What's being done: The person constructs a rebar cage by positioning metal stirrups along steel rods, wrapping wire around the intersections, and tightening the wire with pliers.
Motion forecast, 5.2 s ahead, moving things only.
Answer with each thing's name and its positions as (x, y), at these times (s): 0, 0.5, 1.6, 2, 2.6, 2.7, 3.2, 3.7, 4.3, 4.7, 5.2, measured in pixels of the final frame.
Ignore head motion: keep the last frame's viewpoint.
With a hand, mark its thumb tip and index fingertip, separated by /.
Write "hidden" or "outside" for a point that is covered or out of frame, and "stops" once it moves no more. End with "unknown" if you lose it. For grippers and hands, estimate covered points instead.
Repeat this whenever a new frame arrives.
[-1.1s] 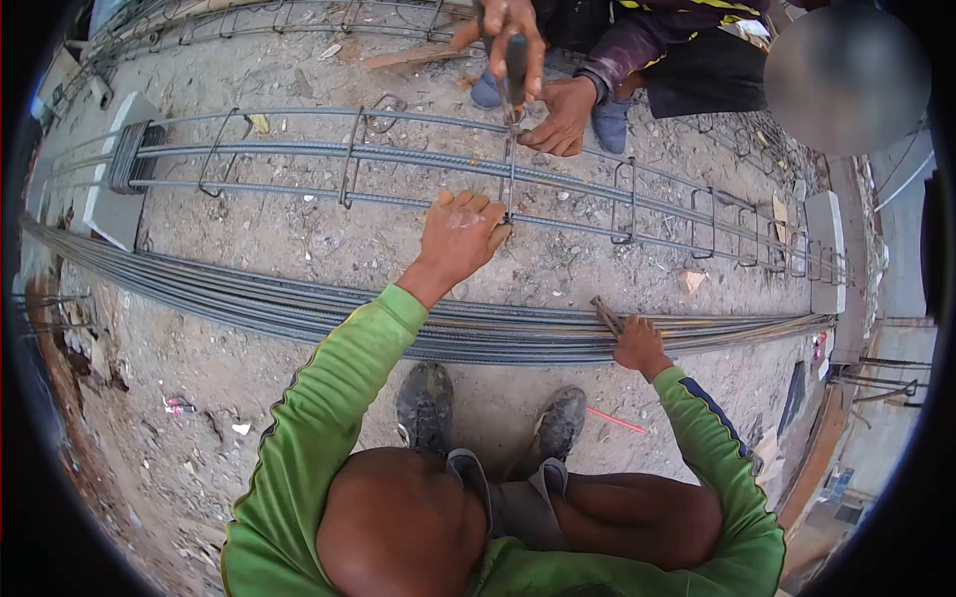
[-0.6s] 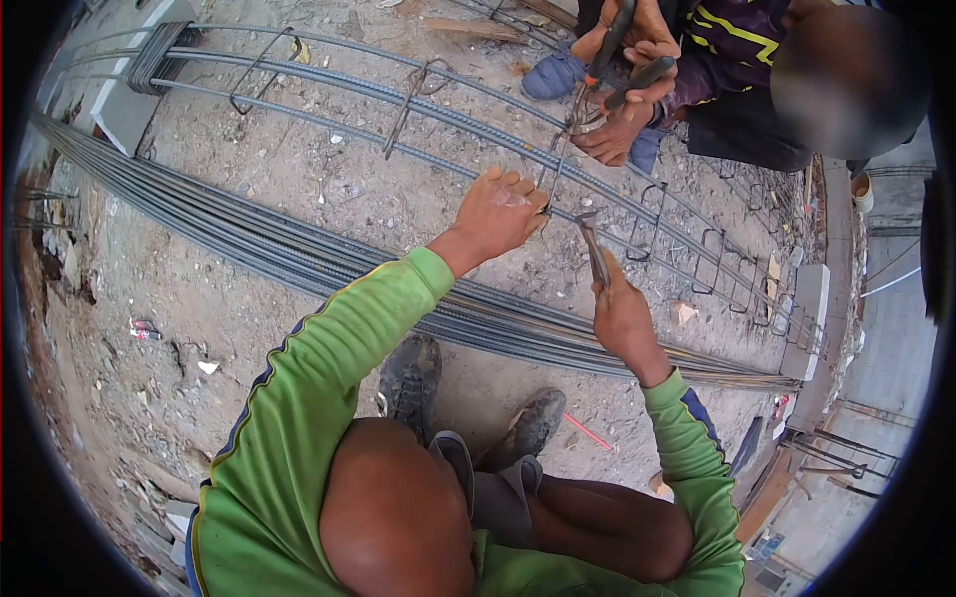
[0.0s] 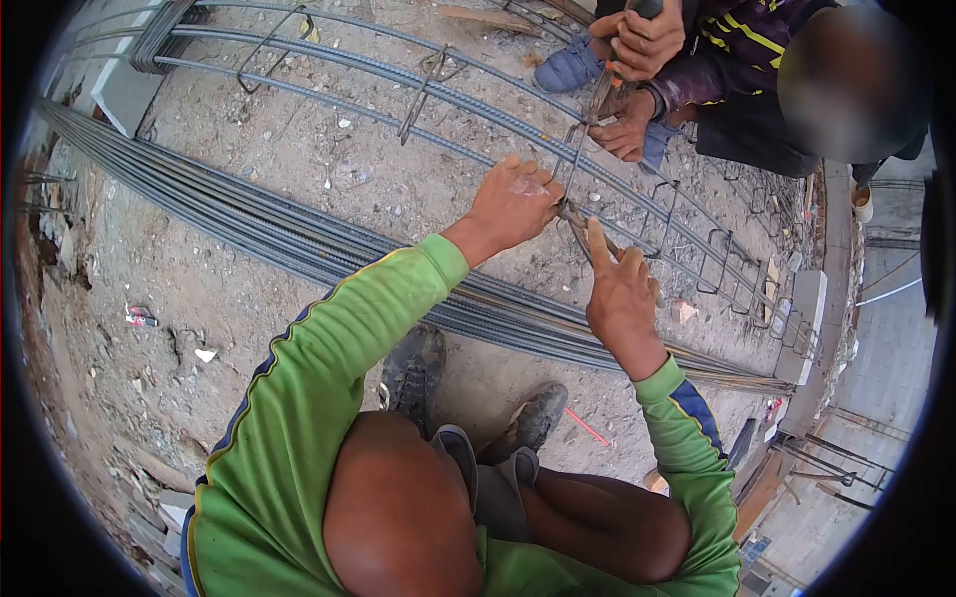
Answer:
long steel tying pliers: (586, 239) (576, 268) (547, 260) (538, 254) (577, 278) (577, 287) (574, 268) (583, 271) (560, 280) (581, 274) (583, 283)
left hand: (554, 211)/(550, 198) (551, 213)/(551, 200) (578, 176)/(541, 192) (577, 174)/(540, 189) (585, 181)/(549, 197) (588, 182)/(551, 195) (585, 182)/(547, 192) (585, 178)/(550, 187) (554, 177)/(528, 179) (570, 203)/(548, 186) (564, 202)/(546, 189)
right hand: (611, 291)/(601, 224) (566, 291)/(565, 296) (539, 304)/(533, 293) (530, 299)/(533, 280) (582, 304)/(535, 313) (587, 308)/(537, 315) (567, 326)/(589, 298) (583, 321)/(591, 289) (556, 316)/(522, 322) (569, 324)/(592, 303) (574, 326)/(543, 346)

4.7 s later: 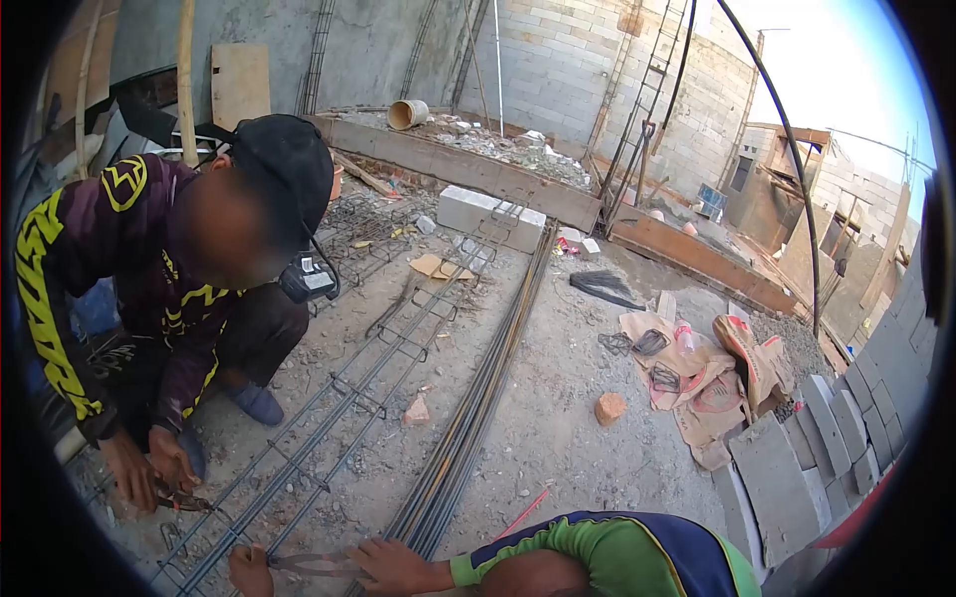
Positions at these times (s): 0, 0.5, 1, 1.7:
right hand: (360, 582)/(349, 556) (349, 592)/outside (357, 593)/(353, 581) outside

